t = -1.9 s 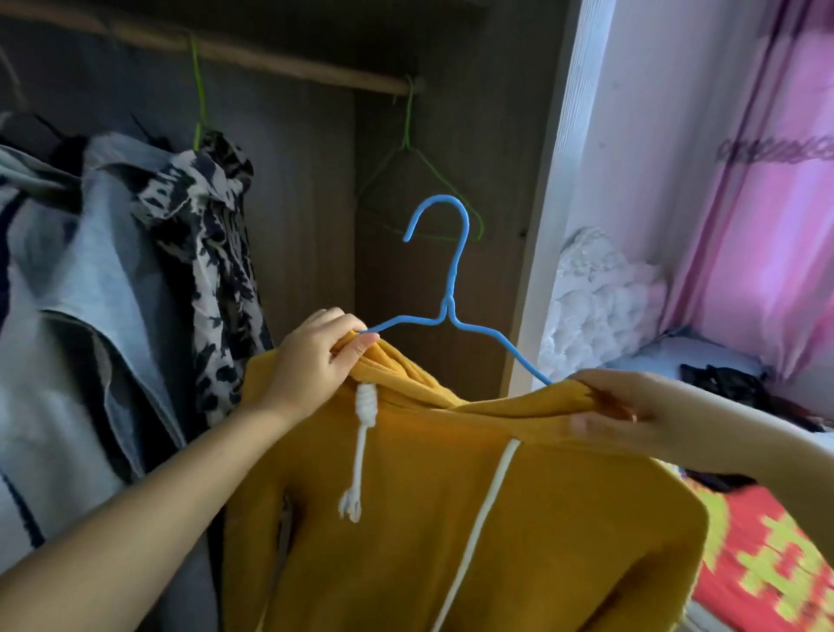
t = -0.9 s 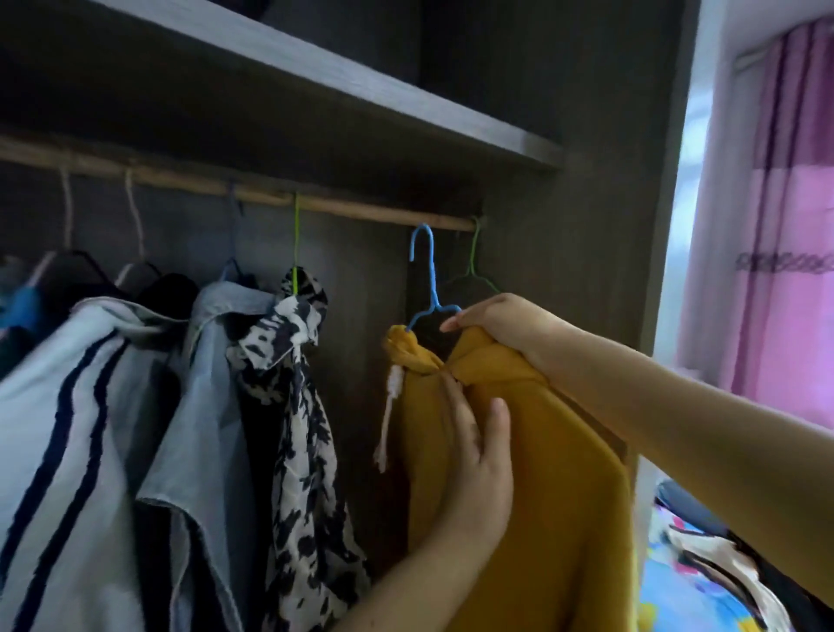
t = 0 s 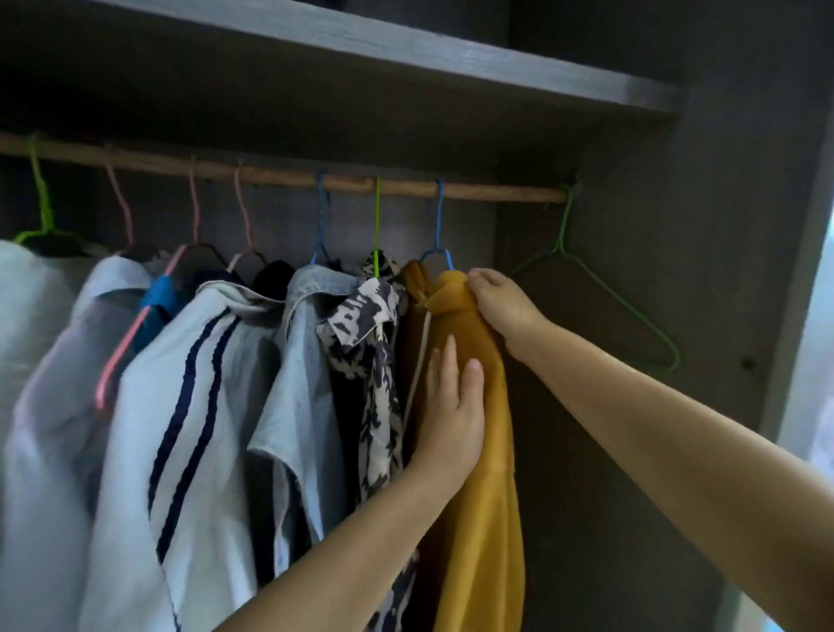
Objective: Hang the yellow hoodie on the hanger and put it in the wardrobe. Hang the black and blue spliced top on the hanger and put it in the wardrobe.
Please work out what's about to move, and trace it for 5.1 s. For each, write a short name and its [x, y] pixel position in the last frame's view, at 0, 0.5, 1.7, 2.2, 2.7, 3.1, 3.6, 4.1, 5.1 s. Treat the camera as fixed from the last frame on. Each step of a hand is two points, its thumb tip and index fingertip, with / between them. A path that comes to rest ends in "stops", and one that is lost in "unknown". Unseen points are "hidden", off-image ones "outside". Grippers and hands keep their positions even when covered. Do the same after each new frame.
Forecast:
yellow hoodie: [480, 476] [435, 485] stops
left hand: [474, 351]/[448, 323] outside/[659, 566] unknown
right hand: [470, 272]/[466, 269] [747, 607]/[734, 560] unknown

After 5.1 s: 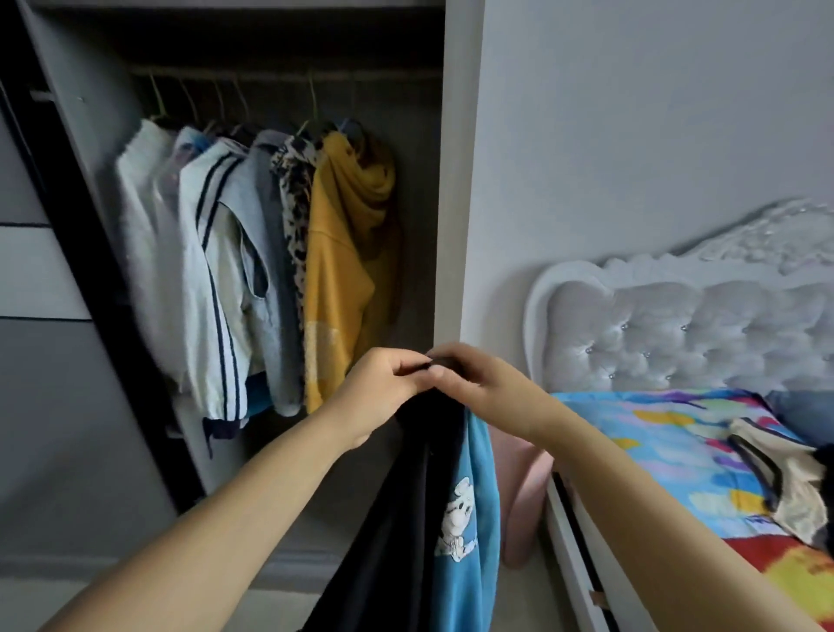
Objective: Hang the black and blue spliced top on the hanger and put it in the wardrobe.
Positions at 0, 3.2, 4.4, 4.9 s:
green hanger: hidden [426, 247] [422, 328] [421, 306]
black and blue top: [424, 528] [335, 357] [374, 438] [379, 440]
left hand: [441, 368]/[456, 364] [338, 261]/[348, 272] [313, 301]/[318, 306] [377, 312]/[367, 328]
right hand: [424, 367]/[422, 370] [407, 220]/[394, 235] [394, 319]/[398, 351] [379, 292]/[383, 311]

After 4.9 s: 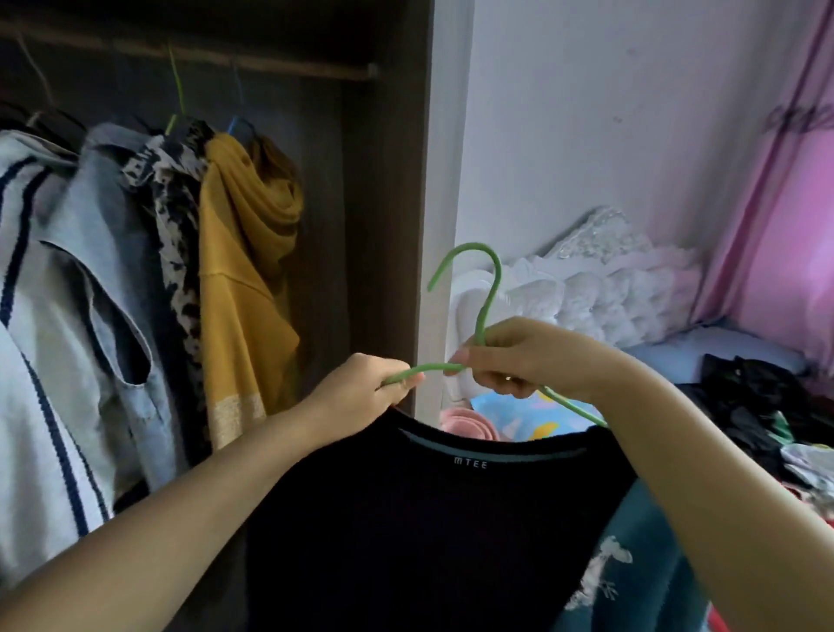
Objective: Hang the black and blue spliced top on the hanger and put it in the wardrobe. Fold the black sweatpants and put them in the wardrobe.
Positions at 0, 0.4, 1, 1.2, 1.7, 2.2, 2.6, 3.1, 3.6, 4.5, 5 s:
green hanger: [476, 358] [450, 322] [426, 198] [371, 132] [325, 99] [334, 124] [334, 124] [334, 124] hidden hidden hidden
black and blue top: [456, 547] [454, 530] [467, 383] [424, 308] [337, 232] [349, 285] [349, 285] [349, 285] [349, 285] hidden hidden
left hand: [426, 379]/[416, 404] [404, 341]/[375, 375] [393, 279]/[377, 253] [387, 237]/[372, 226] [349, 194]/[335, 171] [349, 226]/[345, 207] [438, 273]/[447, 242] [485, 369]/[494, 344] [571, 480]/[595, 454] outside outside
right hand: [453, 354]/[452, 378] [544, 391]/[550, 389] [525, 271]/[512, 277] [428, 175]/[423, 187] [336, 130]/[344, 142] [344, 160]/[364, 145] [446, 251]/[436, 224] [497, 373]/[493, 355] [610, 524]/[624, 507] outside outside

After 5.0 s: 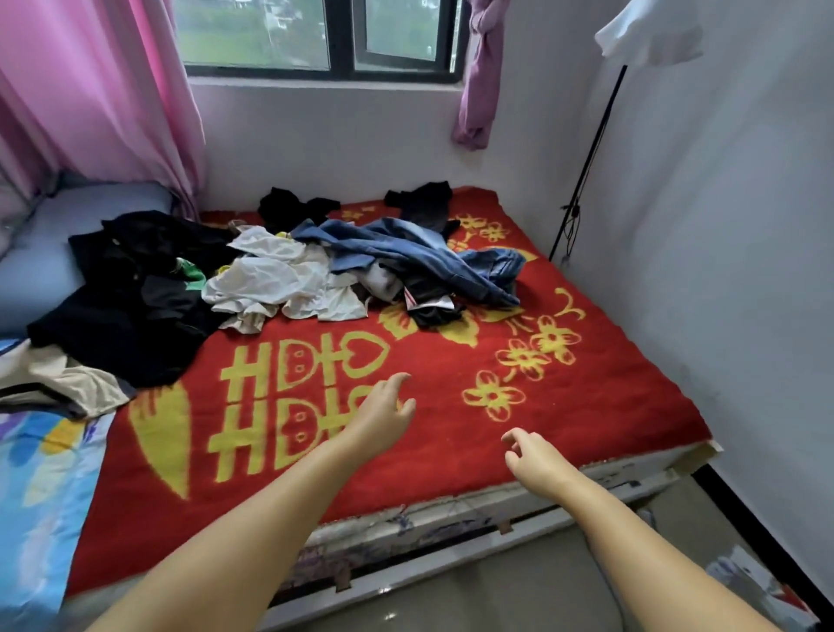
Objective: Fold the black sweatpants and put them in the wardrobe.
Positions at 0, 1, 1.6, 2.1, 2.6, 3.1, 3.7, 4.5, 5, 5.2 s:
black jersey with white sleeves and red trim: [429, 297] [429, 297] [430, 298] [429, 318] [452, 331] [457, 326] [433, 316] [426, 267] [434, 287] [424, 285]
left hand: [414, 396]/[409, 371] [420, 352]/[412, 345] [408, 365]/[401, 353] [408, 366]/[401, 353] [447, 393]/[441, 401] [440, 331]/[447, 328] [384, 289]/[392, 295] [415, 226]/[405, 235] [392, 234]/[407, 226] [380, 209]/[393, 204]
right hand: [508, 449]/[502, 437] [457, 339]/[452, 336] [438, 314]/[437, 312] [432, 356]/[434, 362] [454, 389]/[453, 389] [460, 359]/[456, 370] [451, 316]/[435, 313] [439, 272]/[424, 255] [436, 249]/[425, 239] [436, 224]/[430, 223]

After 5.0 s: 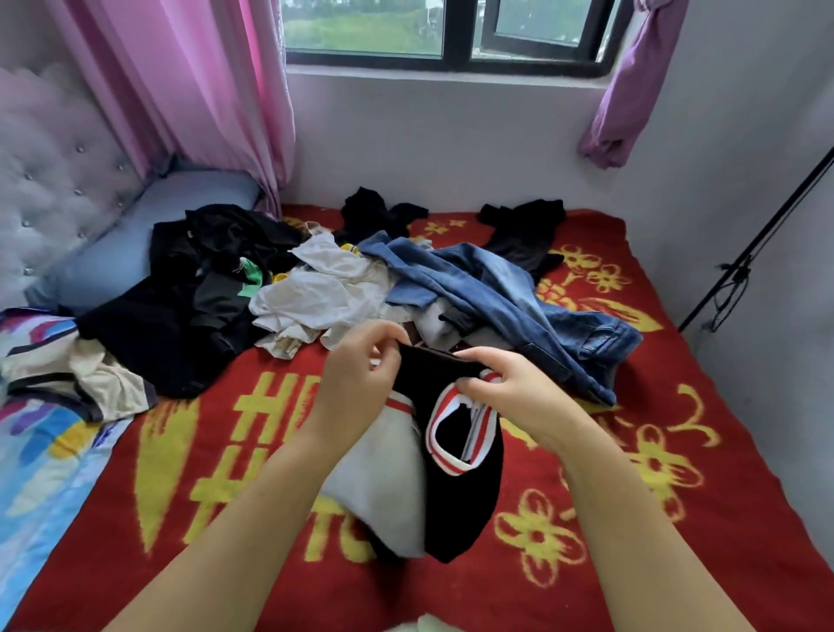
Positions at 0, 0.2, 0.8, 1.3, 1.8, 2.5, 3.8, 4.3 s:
black jersey with white sleeves and red trim: [430, 456] [412, 451] [388, 440] [408, 449] [456, 435] [296, 461] [292, 417] [338, 427]
left hand: [388, 346]/[408, 345] [367, 313]/[382, 312] [334, 255]/[335, 249] [415, 320]/[416, 308] [284, 251]/[289, 278] [376, 273]/[338, 302] [299, 193]/[309, 233] [158, 279]/[169, 289]
right hand: [454, 382]/[442, 361] [462, 343]/[453, 340] [477, 362]/[452, 361] [453, 219]/[446, 245] [540, 215]/[565, 243] [366, 414]/[364, 401] [380, 328]/[383, 342] [454, 252]/[468, 289]

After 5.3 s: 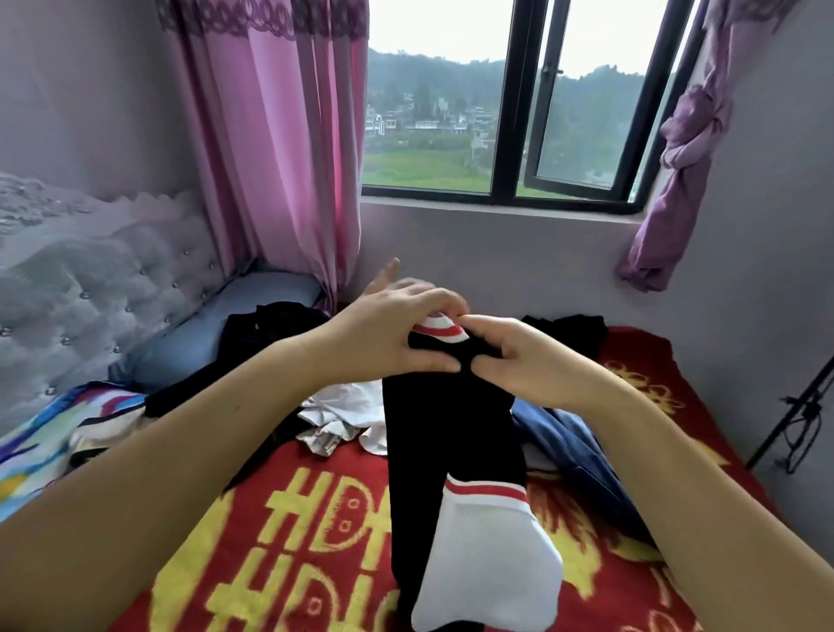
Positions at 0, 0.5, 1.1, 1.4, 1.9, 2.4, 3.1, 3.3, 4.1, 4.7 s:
black jersey with white sleeves and red trim: [450, 489] [389, 480] [356, 408] [367, 426] [365, 327] [398, 536] [398, 584] [395, 586] [397, 579] [397, 569]
left hand: [461, 357]/[464, 308] [435, 342]/[445, 341] [383, 260]/[376, 269] [344, 286]/[347, 287] [320, 178]/[306, 185] outside outside outside outside [426, 589]/[415, 596]
right hand: [471, 360]/[430, 343] [487, 452]/[484, 455] [453, 431]/[459, 415] [486, 417]/[500, 429] [535, 266]/[520, 264] [543, 576]/[527, 569] outside outside [440, 601]/[444, 606] [446, 628]/[462, 620]

